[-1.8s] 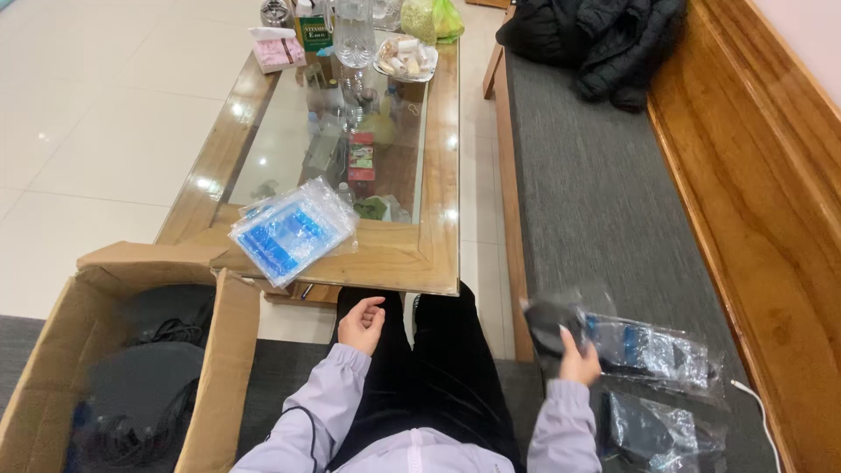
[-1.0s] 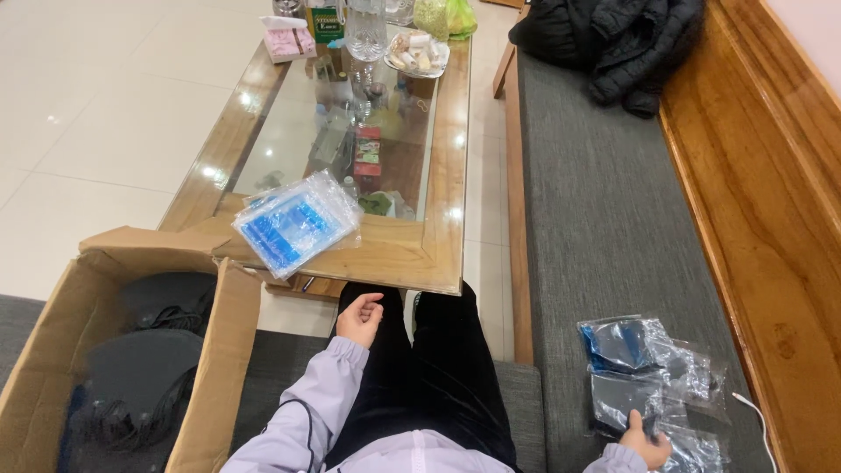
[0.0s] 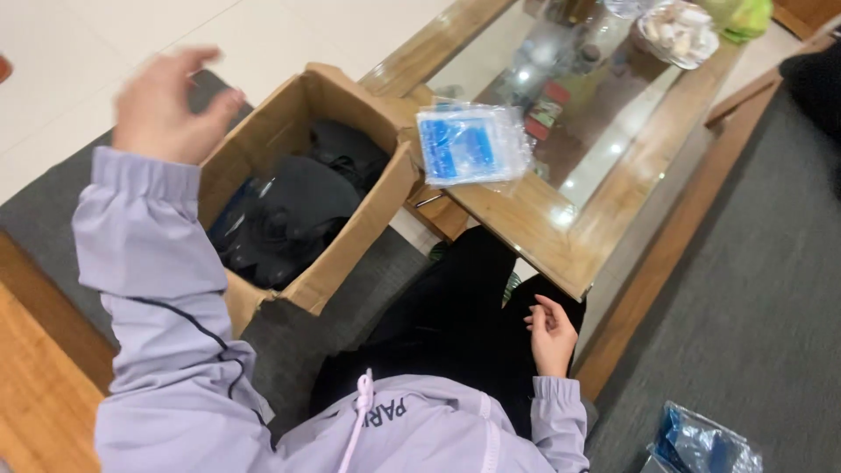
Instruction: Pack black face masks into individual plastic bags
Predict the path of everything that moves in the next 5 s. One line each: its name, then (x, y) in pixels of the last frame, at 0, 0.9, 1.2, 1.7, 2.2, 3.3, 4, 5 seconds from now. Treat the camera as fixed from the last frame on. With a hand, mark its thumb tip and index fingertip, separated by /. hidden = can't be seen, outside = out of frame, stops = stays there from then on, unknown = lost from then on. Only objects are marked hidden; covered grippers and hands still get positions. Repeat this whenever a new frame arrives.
stack of black face masks: (300, 204) (312, 190) (375, 169) (560, 239) (558, 238) (507, 263) stops
left hand: (241, 99)/(218, 54) (305, 199)/(284, 149) (367, 196)/(364, 155) (559, 253)/(576, 234) (551, 252)/(586, 224) (514, 282)/(502, 260) (502, 272)/(494, 253) (510, 278)/(506, 270)
right hand: (538, 306)/(536, 295) (534, 311)/(533, 300) (532, 307)/(529, 296) (567, 265)/(594, 233) (565, 262)/(582, 240) (519, 280)/(543, 270) (521, 288)/(549, 267) (577, 284)/(575, 285)

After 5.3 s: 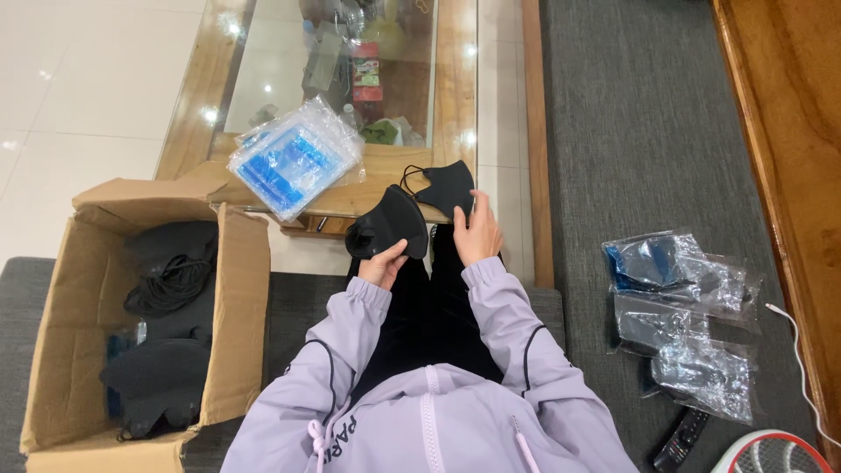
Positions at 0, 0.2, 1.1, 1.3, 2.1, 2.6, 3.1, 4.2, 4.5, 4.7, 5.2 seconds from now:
black face mask: hidden hidden hidden hidden (404, 213) (442, 184) (446, 193) stops
left hand: (407, 243)/(399, 238) (412, 240)/(402, 228) (410, 242)/(397, 225) (410, 241)/(396, 224) (412, 240)/(395, 221) (398, 240)/(392, 232) (399, 243)/(392, 231) (404, 243)/(389, 225) stops
right hand: (459, 208)/(471, 194) (457, 213)/(464, 202) (417, 244)/(428, 209) (416, 244)/(425, 211) (415, 241)/(412, 238) (453, 208)/(453, 206) (460, 208)/(471, 207) (418, 232)/(428, 207) (414, 241)/(422, 207) (413, 243)/(420, 208) (409, 245)/(407, 238)

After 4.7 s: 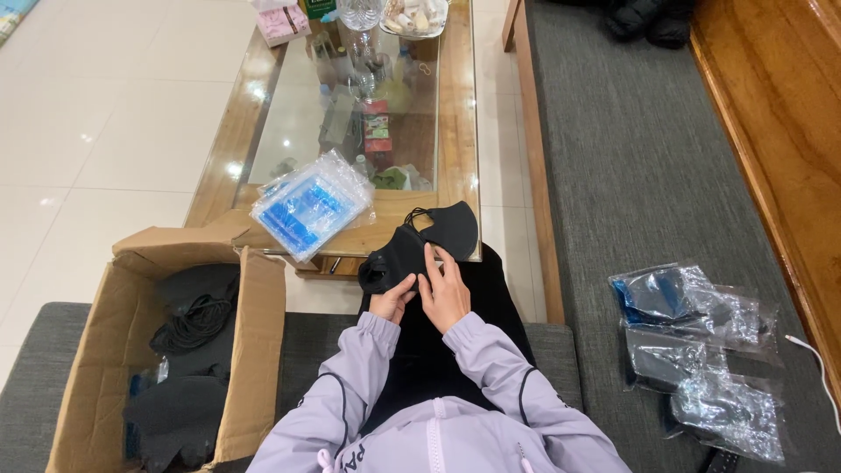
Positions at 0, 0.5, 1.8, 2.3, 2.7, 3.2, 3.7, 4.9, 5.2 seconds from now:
black face mask: hidden (410, 250) (450, 229) stops
right hand: (420, 276)/(425, 243) (416, 278)/(414, 272) (467, 244)/(477, 235) (466, 244)/(474, 234) (417, 276)/(426, 245) (426, 273)/(426, 249) (417, 278)/(418, 266) (419, 274)/(414, 262) (422, 275)/(410, 261)

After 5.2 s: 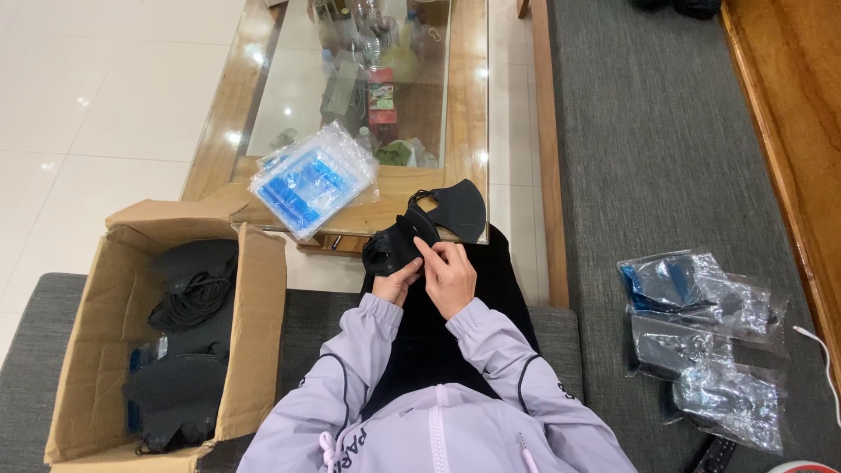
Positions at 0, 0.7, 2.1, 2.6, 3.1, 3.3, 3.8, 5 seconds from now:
black face mask: (418, 230) (411, 237) (455, 205) (458, 204) stops
right hand: (428, 255)/(415, 240) (417, 227)/(412, 212) (469, 221)/(473, 218) (470, 223)/(478, 209) (450, 224)/(459, 211) (426, 245)/(436, 219) (427, 249)/(437, 215) (433, 241)/(428, 235)

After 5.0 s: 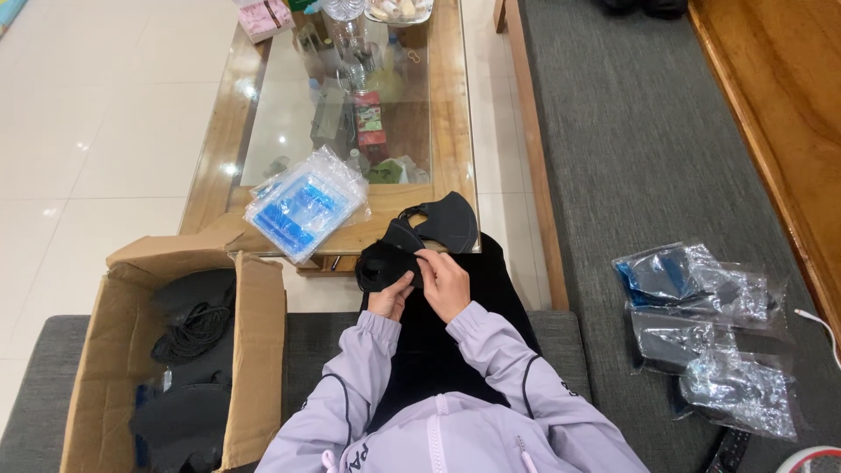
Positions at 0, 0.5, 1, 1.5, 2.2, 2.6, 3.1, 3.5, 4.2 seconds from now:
black face mask: (402, 239) (442, 221) stops
left hand: (415, 272)/(397, 254) (406, 273)/(398, 263) (407, 276)/(399, 266) (415, 281)/(401, 266) (414, 276)/(406, 270) (420, 276)/(405, 264) (432, 284)/(413, 265) (426, 284)/(412, 268) (410, 276)/(392, 262)
right hand: (419, 259)/(414, 253) (458, 232)/(461, 227) (466, 231)/(479, 218) (451, 241)/(457, 230) (450, 244)/(454, 232) (426, 249)/(432, 226) (414, 255)/(410, 230) (404, 260)/(404, 254) (410, 262)/(408, 255)

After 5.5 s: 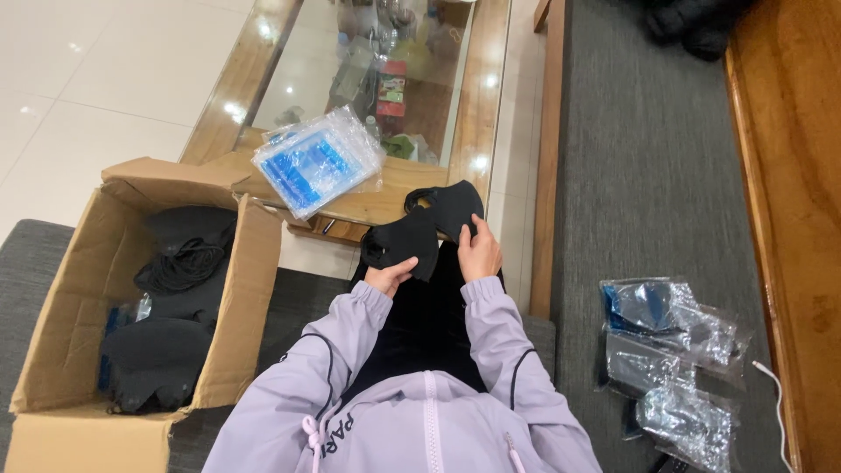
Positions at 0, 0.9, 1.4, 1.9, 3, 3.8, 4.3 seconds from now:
black face mask: hidden hidden hidden hidden hidden (414, 223) (455, 205)
right hand: (466, 226)/(472, 216) (425, 321)/(372, 339) unknown

